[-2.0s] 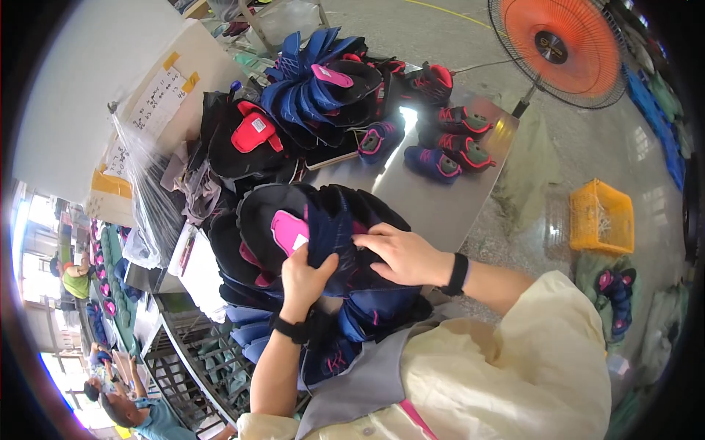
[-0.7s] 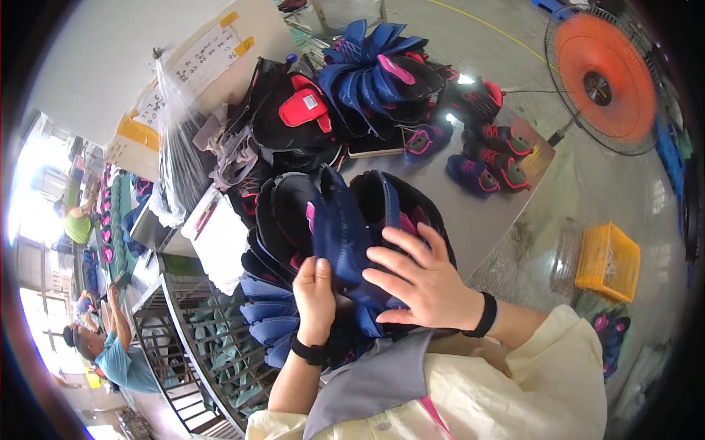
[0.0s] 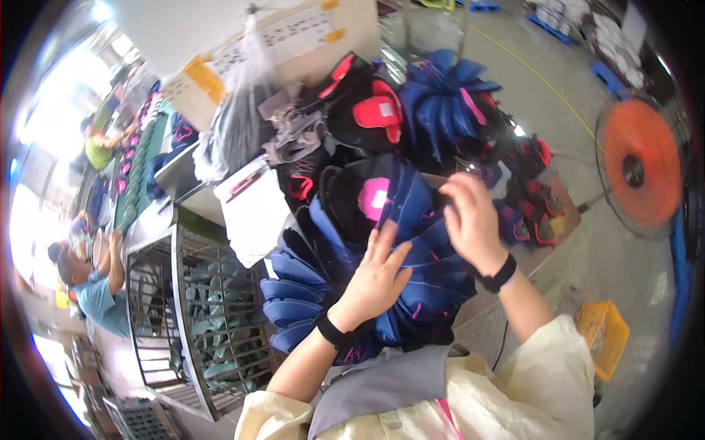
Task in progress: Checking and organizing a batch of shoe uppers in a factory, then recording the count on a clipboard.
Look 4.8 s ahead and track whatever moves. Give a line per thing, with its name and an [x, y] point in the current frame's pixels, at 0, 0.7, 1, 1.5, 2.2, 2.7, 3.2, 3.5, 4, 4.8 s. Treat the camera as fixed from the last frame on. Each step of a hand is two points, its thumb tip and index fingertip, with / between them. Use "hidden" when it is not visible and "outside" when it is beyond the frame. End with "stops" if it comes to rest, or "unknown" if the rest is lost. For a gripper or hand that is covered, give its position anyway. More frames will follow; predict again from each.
stack of navy shoe uppers with pink tongues: [430, 280] [415, 274] [407, 272] [421, 279] [424, 268] [430, 264] [423, 275] [424, 265] [432, 257] [440, 273]
stack of navy shoe uppers with pink tongues: [303, 280] [302, 315] [298, 321] [312, 320] [306, 325] [313, 323] [311, 322] [314, 310] [311, 295] [329, 282]
left hand: [405, 271]/[404, 235] [307, 296]/[311, 287] [301, 311]/[308, 300] [328, 290]/[326, 288] [341, 304]/[328, 299] [348, 307]/[337, 299] [340, 285]/[339, 280] [331, 270]/[331, 266] [377, 283]/[359, 258] [375, 280]/[362, 259]
right hand: [449, 210]/[446, 191] [364, 226]/[368, 212] [374, 220]/[375, 209] [373, 211]/[381, 181] [380, 257]/[387, 247] [406, 258]/[405, 256] [357, 267]/[346, 271] [373, 277]/[362, 279] [363, 258]/[372, 257] [419, 235]/[441, 242]

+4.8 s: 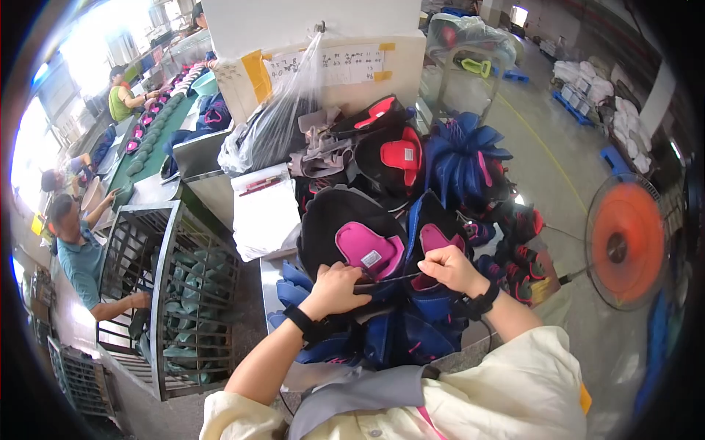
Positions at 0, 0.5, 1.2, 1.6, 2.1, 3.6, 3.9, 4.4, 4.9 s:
stack of navy shoe uppers with pink tongues: [325, 291] [335, 288] [328, 287] [326, 289] [328, 291] [320, 289] [318, 286] [322, 259] [320, 283]
thin black cord: [394, 279] [379, 270] [357, 267] [359, 269] [384, 242] [338, 202] [367, 247] [328, 244] [282, 240]
left hand: [368, 299]/[360, 279] [354, 295]/[352, 294] [350, 271]/[351, 264] [358, 235]/[359, 247] [368, 231]/[369, 214] [353, 202]/[363, 202] [360, 259]/[357, 245] [353, 247]/[345, 243] [354, 373]/[357, 337]
right hand: [420, 265]/[437, 275] [398, 270]/[396, 262] [370, 271]/[368, 272] [358, 281]/[360, 271] [372, 258]/[369, 257] [356, 230]/[357, 227] [378, 211]/[379, 234] [295, 360]/[292, 333] [419, 382]/[428, 367]

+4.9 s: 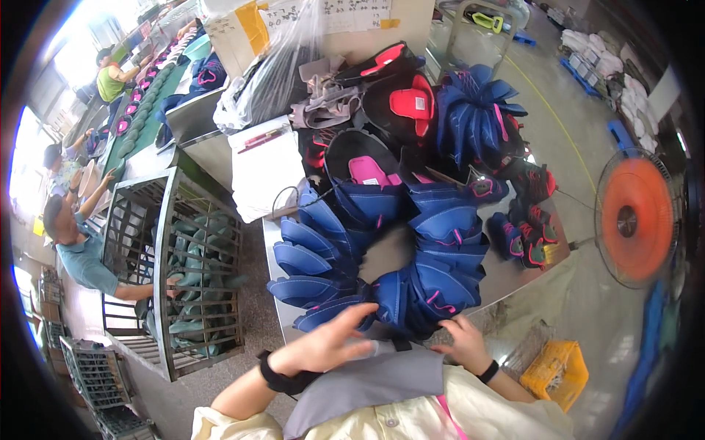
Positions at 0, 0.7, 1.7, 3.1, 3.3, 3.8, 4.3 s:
stack of navy shoe uppers with pink tongues: [443, 258] [453, 260] [448, 267] [268, 366] [182, 367] [111, 391] [65, 284]
left hand: [368, 342]/[370, 301] [389, 330]/[376, 281] [307, 243]/[298, 222] [208, 304]/[215, 264] [177, 324]/[180, 296] [144, 406]/[125, 376] [91, 302]/[97, 275]
right hand: [432, 347]/[441, 331] [460, 321]/[472, 320] [466, 328]/[480, 313] [351, 431]/[406, 402] [282, 427]/[293, 406] [199, 406]/[172, 376] [123, 305]/[103, 274]

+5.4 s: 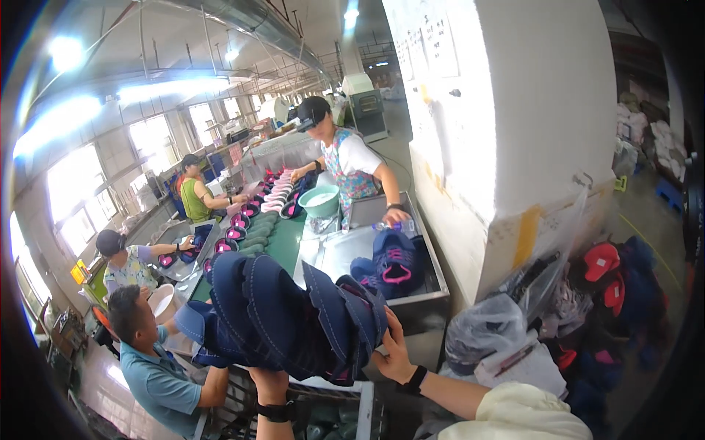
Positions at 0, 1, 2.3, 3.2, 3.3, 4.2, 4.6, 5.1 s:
stack of navy shoe uppers with pink tongues: [286, 319] [374, 251] [370, 255] [370, 255] [370, 255] [370, 255] [370, 255] hidden
stack of navy shoe uppers with pink tongues: [586, 414] [586, 414] [586, 414] [575, 420] [577, 427] hidden hidden hidden
left hand: [252, 351]/[256, 326] [354, 252]/[345, 247] unknown
right hand: [363, 351]/[378, 323] [407, 272]/[420, 244] [432, 410]/[427, 400] [591, 426]/[590, 426] [599, 426]/[597, 428] unknown

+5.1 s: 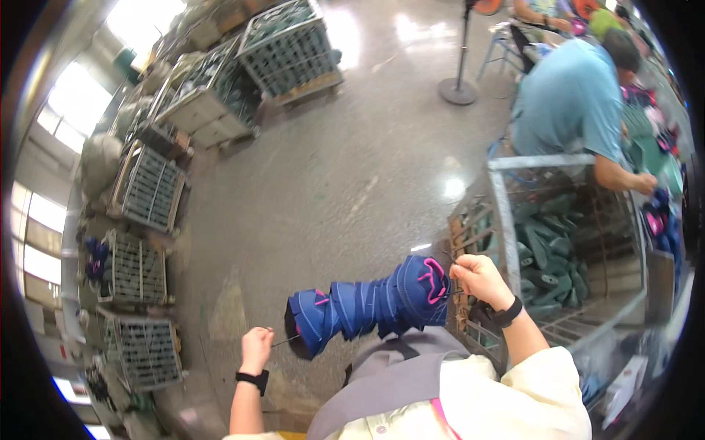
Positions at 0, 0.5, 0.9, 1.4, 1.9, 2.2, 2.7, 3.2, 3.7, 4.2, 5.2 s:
stack of navy shoe uppers with pink tongues: [369, 306] [370, 228] [354, 45] [380, 1] [380, 2] outside outside outside outside outside [586, 54]
thin black cord: [282, 342] [366, 117] [407, 25] [392, 16] outside outside outside outside hidden hidden hidden
left hand: [273, 337]/[271, 337] [323, 253]/[325, 263] [301, 52]/[310, 57] [339, 10]/[348, 9] outside/[372, 1] outside outside outside outside outside/[517, 2] [585, 49]/[588, 53]
right hand: [454, 272]/[455, 280] [438, 220]/[440, 219] [415, 39]/[412, 43] [409, 25]/[407, 26] [411, 1]/[410, 1] outside outside outside outside outside [563, 44]/[561, 46]

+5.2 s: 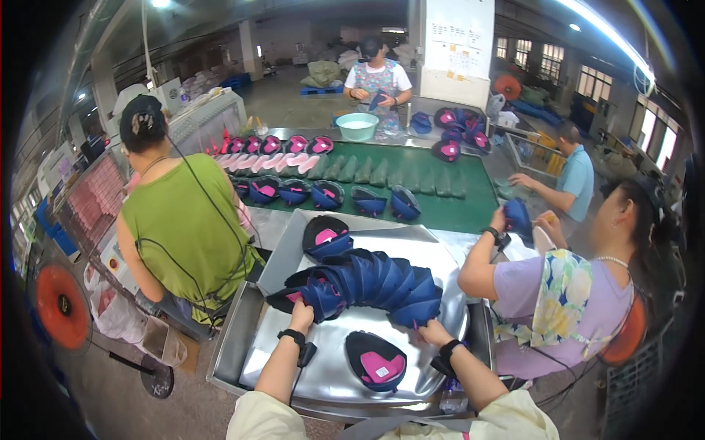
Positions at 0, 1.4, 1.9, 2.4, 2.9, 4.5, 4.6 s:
stack of navy shoe uppers with pink tongues: [363, 283] [317, 288] stops
left hand: [302, 306]/[300, 298] [608, 426]/[604, 431] unknown

